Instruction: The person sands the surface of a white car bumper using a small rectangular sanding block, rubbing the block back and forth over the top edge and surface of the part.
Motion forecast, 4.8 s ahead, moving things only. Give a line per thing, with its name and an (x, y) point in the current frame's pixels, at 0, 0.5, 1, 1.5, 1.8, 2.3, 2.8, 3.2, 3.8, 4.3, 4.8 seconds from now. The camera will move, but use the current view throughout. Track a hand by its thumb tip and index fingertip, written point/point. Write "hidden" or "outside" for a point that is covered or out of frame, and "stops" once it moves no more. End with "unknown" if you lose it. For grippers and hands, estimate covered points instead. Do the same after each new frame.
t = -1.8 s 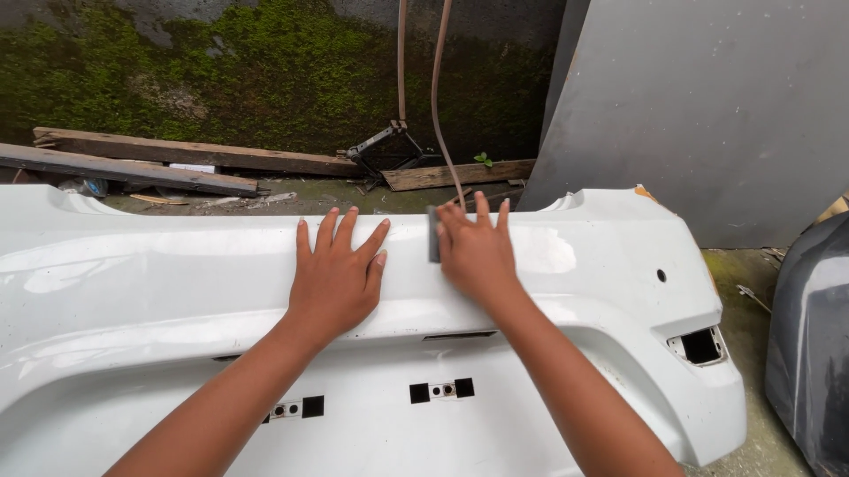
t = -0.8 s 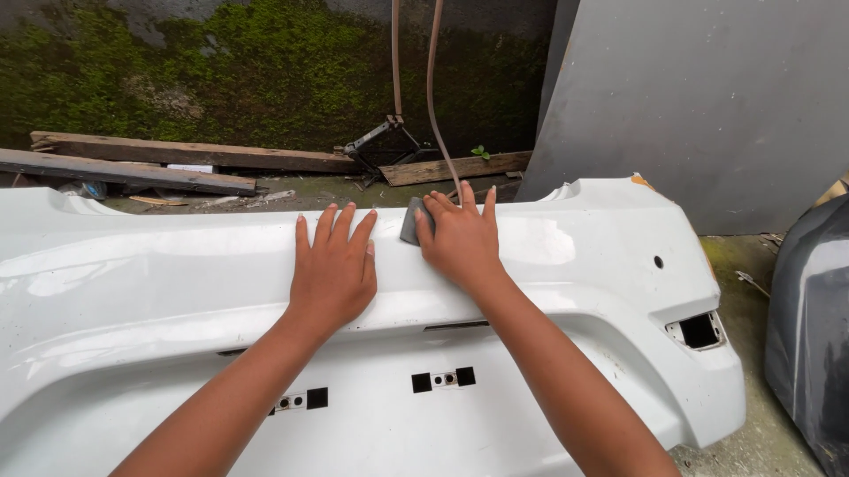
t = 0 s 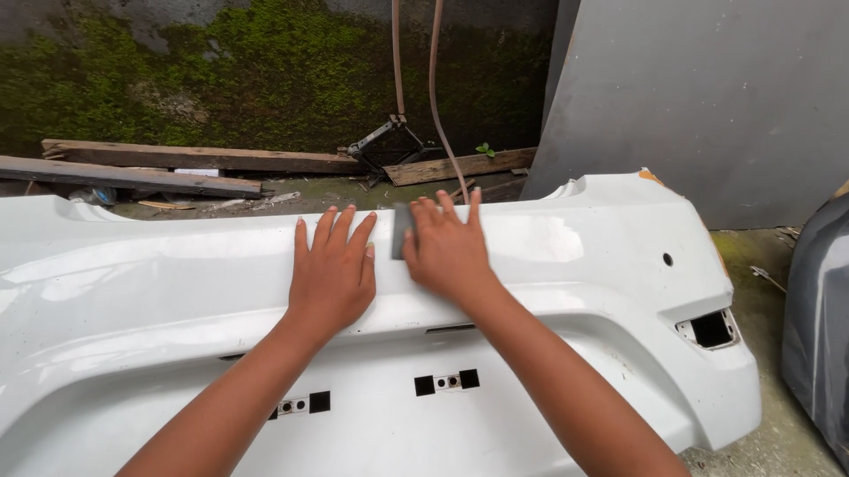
dark gray folded sandpaper: (402, 231) (456, 223) (461, 220) (410, 257) (415, 237) (485, 213) (411, 225) (423, 227) (395, 218) (400, 218) (414, 210)
right hand: (407, 233)/(413, 207) (465, 226)/(467, 201) (472, 222)/(478, 199) (414, 269)/(420, 234) (407, 248)/(428, 213) (486, 212)/(504, 196) (447, 263)/(415, 227) (431, 257)/(427, 224) (407, 235)/(395, 210) (421, 253)/(402, 223) (419, 226)/(416, 201)

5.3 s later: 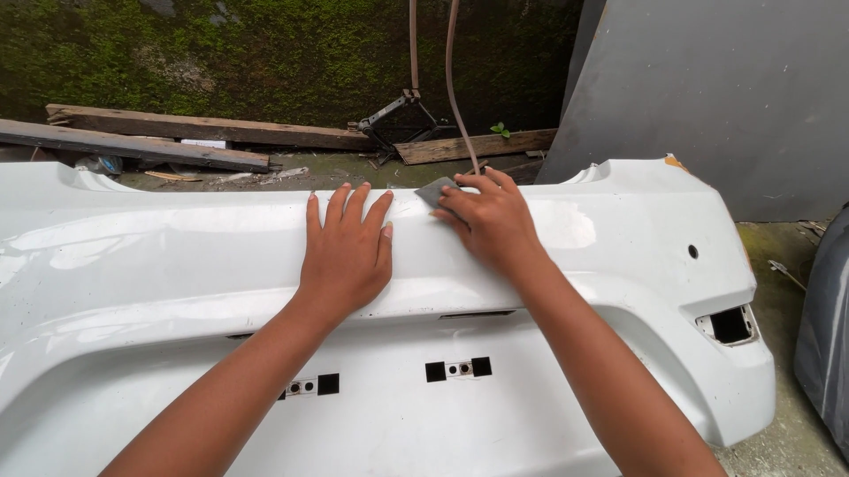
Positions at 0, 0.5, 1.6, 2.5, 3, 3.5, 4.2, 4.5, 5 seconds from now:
dark gray folded sandpaper: (436, 192) (433, 188) (404, 189) (421, 196) (436, 195) (431, 187) (420, 216) (427, 240) (420, 246)
left hand: (383, 229)/(388, 199) (371, 225)/(383, 201) (374, 225)/(383, 202) (384, 227)/(398, 208) (387, 229)/(400, 207) (383, 226)/(387, 204) (398, 228)/(398, 199) (409, 229)/(408, 218) (399, 221)/(404, 219)
right hand: (436, 211)/(441, 203) (444, 198)/(444, 197) (409, 211)/(398, 198) (432, 221)/(423, 203) (436, 221)/(431, 204) (440, 207)/(431, 190) (425, 240)/(417, 228) (441, 232)/(426, 232) (427, 235)/(427, 238)

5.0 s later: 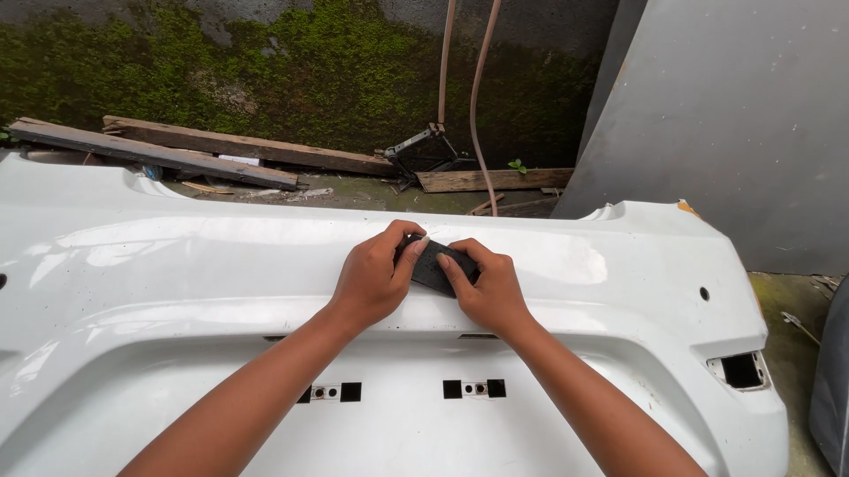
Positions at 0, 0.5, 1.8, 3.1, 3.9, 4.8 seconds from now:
dark gray folded sandpaper: (436, 265) (434, 267) (450, 247) (448, 252) (439, 260) (438, 258)
left hand: (419, 240)/(423, 239) (418, 239)/(420, 246) (434, 253)/(432, 224) (421, 255)/(418, 244) (429, 251)/(417, 240) (417, 236)/(421, 240)
right hand: (444, 255)/(443, 259) (448, 248)/(441, 263) (440, 265)/(446, 272) (464, 248)/(482, 214) (472, 249)/(469, 251) (480, 245)/(482, 234)

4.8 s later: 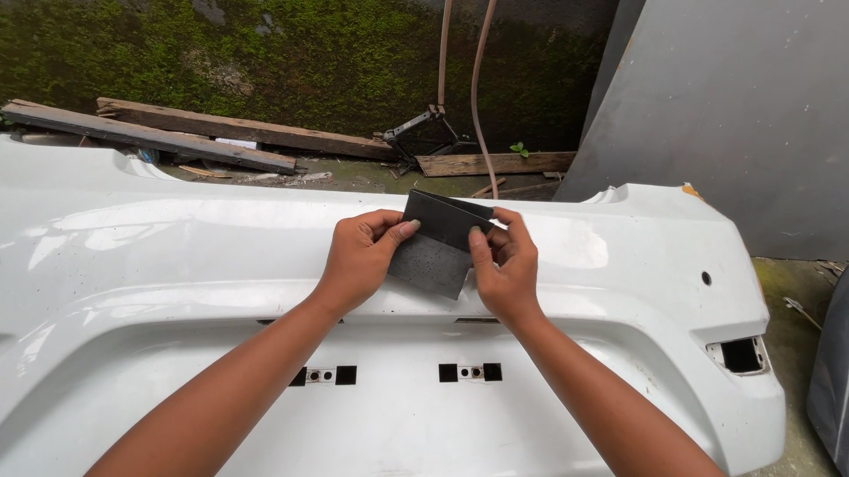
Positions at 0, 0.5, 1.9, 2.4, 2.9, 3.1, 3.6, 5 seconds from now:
dark gray folded sandpaper: (438, 244) (440, 239) (445, 260) (452, 262) (451, 262) (448, 269) (403, 232) (426, 226)
left hand: (416, 221)/(420, 226) (414, 225)/(412, 216) (411, 241)/(421, 233) (409, 234)/(432, 238) (425, 250)/(426, 241) (426, 257)/(428, 250) (378, 223)/(375, 208) (371, 218)/(374, 209)
right hand: (481, 231)/(483, 220) (474, 237)/(498, 215) (470, 242)/(455, 234) (503, 234)/(460, 229) (466, 250)/(477, 203) (447, 256)/(424, 240) (379, 277)/(395, 226) (415, 237)/(427, 208)

